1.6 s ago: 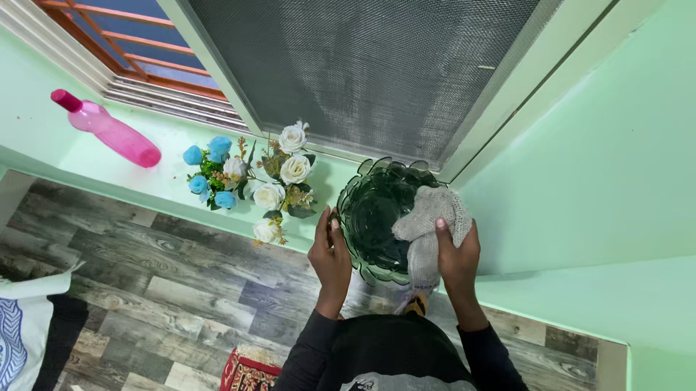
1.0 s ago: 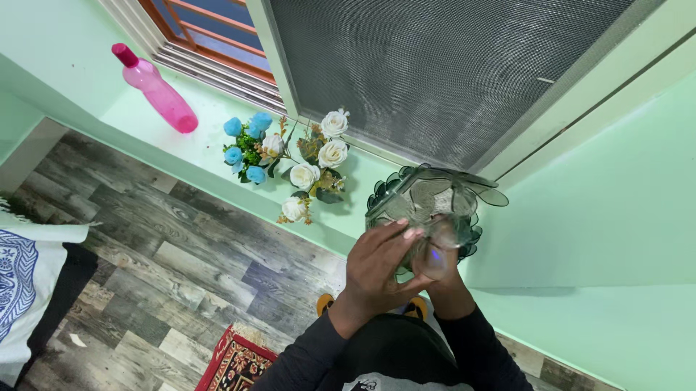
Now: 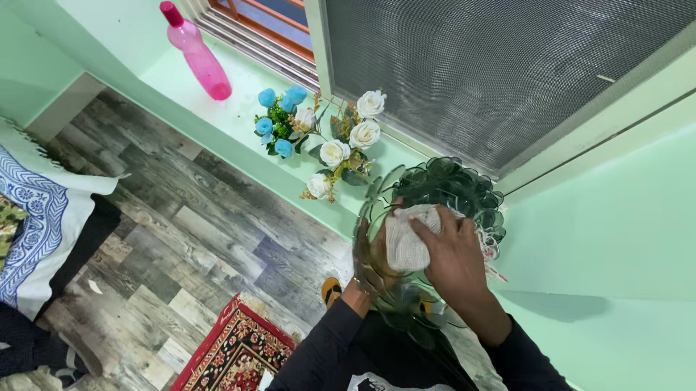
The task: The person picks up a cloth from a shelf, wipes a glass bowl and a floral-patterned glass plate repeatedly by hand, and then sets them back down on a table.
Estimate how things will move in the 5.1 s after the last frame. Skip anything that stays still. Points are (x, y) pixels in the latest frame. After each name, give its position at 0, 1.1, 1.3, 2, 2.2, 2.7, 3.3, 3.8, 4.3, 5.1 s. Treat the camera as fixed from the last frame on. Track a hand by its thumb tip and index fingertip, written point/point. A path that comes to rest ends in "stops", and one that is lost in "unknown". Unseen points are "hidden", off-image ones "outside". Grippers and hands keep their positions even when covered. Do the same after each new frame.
beige knitted cloth: (411, 237) (406, 310) (401, 325) (385, 331) outside outside (419, 384) (444, 293) outside outside
light green floral glass plate: (405, 252) (432, 296) (423, 303) (422, 312) (406, 336) (408, 339) (429, 330) (436, 338) (425, 335) (427, 359)
left hand: (365, 220)/(405, 211) (381, 289)/(403, 273) (374, 297)/(396, 283) (361, 324)/(392, 291) (353, 340)/(393, 299) (375, 361)/(393, 305) (370, 358)/(397, 310) (375, 371)/(392, 314) (370, 344)/(396, 307) (361, 382)/(384, 318)
right hand: (433, 261)/(405, 223) (417, 325)/(406, 291) (414, 340)/(393, 310) (402, 350)/(386, 321) (431, 382)/(410, 368) outside (408, 386)/(396, 364) (443, 285)/(450, 267) outside outside

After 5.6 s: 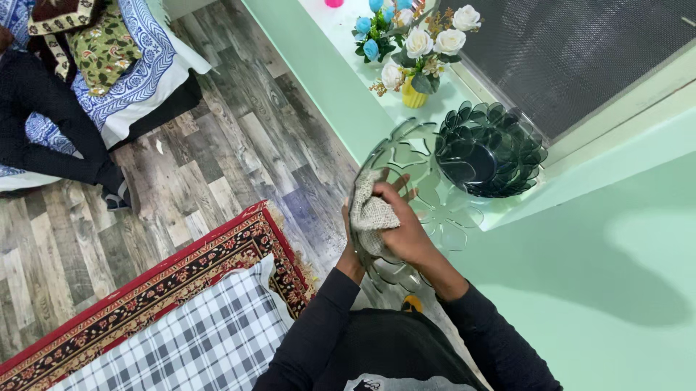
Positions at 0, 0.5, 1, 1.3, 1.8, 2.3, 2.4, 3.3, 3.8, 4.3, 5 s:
beige knitted cloth: (372, 212) (451, 283) (441, 233) (442, 230) (343, 252) (275, 327) (253, 333) (222, 337) (228, 335) (341, 298) (458, 222)
light green floral glass plate: (405, 204) (367, 193) (364, 195) (369, 204) (308, 271) (267, 353) (251, 356) (231, 350) (226, 341) stops
left hand: (350, 197)/(380, 180) (311, 196)/(356, 161) (300, 202)/(338, 166) (301, 225)/(296, 205) (245, 336)/(243, 329) outside outside outside outside (251, 342)/(254, 336) (414, 202)/(414, 192)
right hand: (366, 225)/(367, 193) (460, 285)/(438, 272) (438, 213)/(428, 193) (437, 212)/(429, 197) (335, 245)/(333, 234) (266, 327)/(260, 314) (249, 333)/(244, 321) (215, 335)/(210, 322) (225, 325)/(226, 317) (343, 285)/(343, 280) (465, 214)/(467, 199)

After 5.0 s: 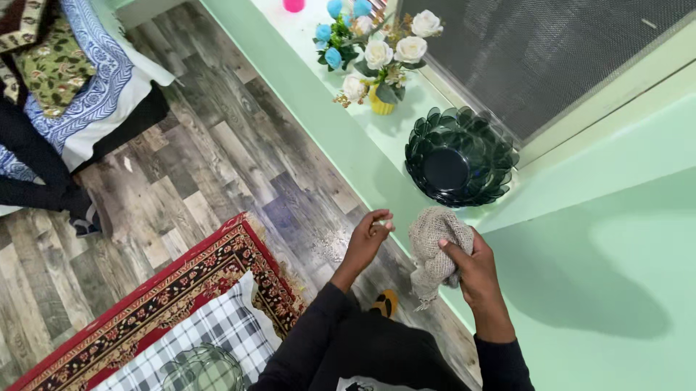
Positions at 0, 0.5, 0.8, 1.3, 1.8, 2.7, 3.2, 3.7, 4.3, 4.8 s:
beige knitted cloth: (437, 250) (473, 191) (464, 191) (460, 201) (474, 202) (494, 104) (426, 128) (449, 124) (452, 134) (416, 116)
dark smoky floral glass plate: (457, 159) (457, 159) (459, 176) (454, 147) (457, 155) (418, 167) (433, 194) (439, 189) (439, 182) (447, 185)
left hand: (390, 227)/(390, 215) (434, 138)/(419, 121) (431, 130)/(422, 121) (426, 93)/(435, 82) (416, 98)/(421, 88) (399, 98)/(443, 121) (402, 118)/(437, 137) (402, 116)/(433, 139) (409, 110)/(447, 127) (411, 125)/(441, 142)
right hand: (443, 241)/(446, 224) (478, 188)/(484, 184) (472, 186)/(483, 184) (471, 194)/(477, 196) (478, 186)/(484, 186) (454, 125)/(489, 108) (402, 132)/(441, 122) (440, 143)/(456, 113) (453, 152)/(461, 128) (407, 127)/(426, 93)

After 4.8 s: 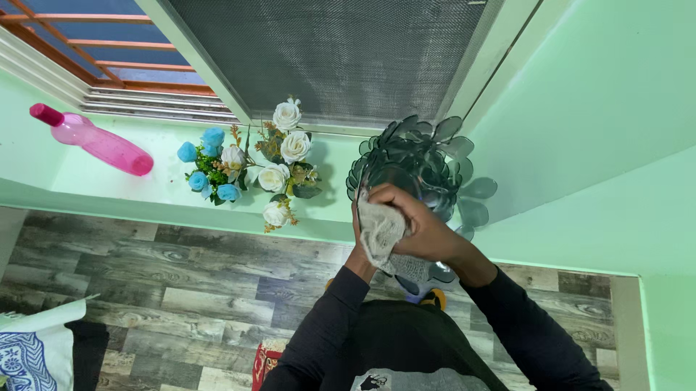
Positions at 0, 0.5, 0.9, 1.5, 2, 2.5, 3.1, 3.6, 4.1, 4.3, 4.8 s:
beige knitted cloth: (381, 228) (363, 186) (387, 207) (361, 194) (351, 215) (387, 191) (375, 250) (366, 207) (387, 191) (368, 207) (397, 185)
dark smoky floral glass plate: (415, 204) (406, 193) (390, 188) (408, 201) (391, 182) (392, 192) (394, 211) (395, 206) (407, 208) (409, 203) (396, 213)
left hand: (357, 204)/(390, 192) (350, 196)/(385, 181) (341, 195)/(379, 178) (383, 205)/(384, 176) (349, 197)/(371, 183) (331, 190)/(373, 167) (328, 203)/(367, 193) (335, 207)/(366, 191) (372, 206)/(388, 185) (350, 199)/(380, 190) (394, 221)/(388, 179)
right hand: (381, 242)/(370, 204) (379, 195)/(364, 165) (400, 200)/(396, 170) (376, 195)/(365, 165) (371, 223)/(348, 197) (403, 207)/(390, 184) (381, 251)/(364, 234) (374, 211)/(363, 185) (400, 193)/(389, 175) (373, 208)/(362, 183) (407, 189)/(407, 165)

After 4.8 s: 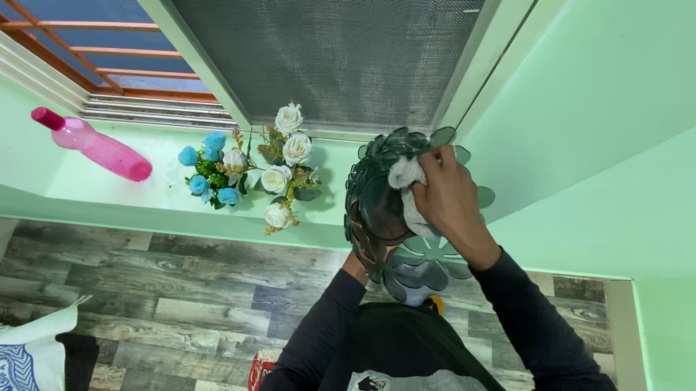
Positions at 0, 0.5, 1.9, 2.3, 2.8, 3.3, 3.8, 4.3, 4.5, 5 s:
beige knitted cloth: (409, 187) (395, 288) (495, 289) (449, 333) outside outside outside outside outside outside
dark smoky floral glass plate: (407, 215) (408, 220) (384, 273) (364, 322) outside outside outside outside outside outside
left hand: (405, 223)/(399, 182) (361, 214)/(388, 206) (356, 332)/(373, 267) outside outside outside outside outside outside outside
right hand: (419, 191)/(420, 167) (407, 295)/(382, 273) (474, 279)/(461, 242) (429, 323)/(409, 303) outside outside outside outside outside outside

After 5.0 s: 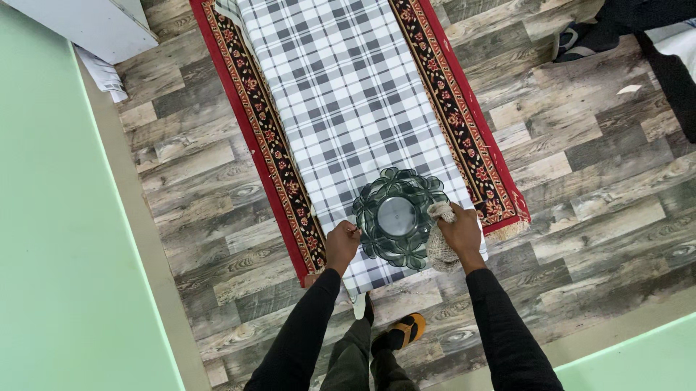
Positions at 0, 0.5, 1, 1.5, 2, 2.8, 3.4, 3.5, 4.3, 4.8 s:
beige knitted cloth: (439, 234) (442, 230) (443, 230) (459, 272) outside outside outside outside outside outside
left hand: (360, 231)/(354, 230) (359, 237)/(355, 239) (361, 234)/(356, 235) (360, 277)/(356, 278) outside outside outside outside outside outside
right hand: (441, 220)/(457, 204) (432, 215)/(446, 192) (434, 217)/(448, 192) (463, 256)/(476, 250) outside/(518, 373) outside outside outside outside outside

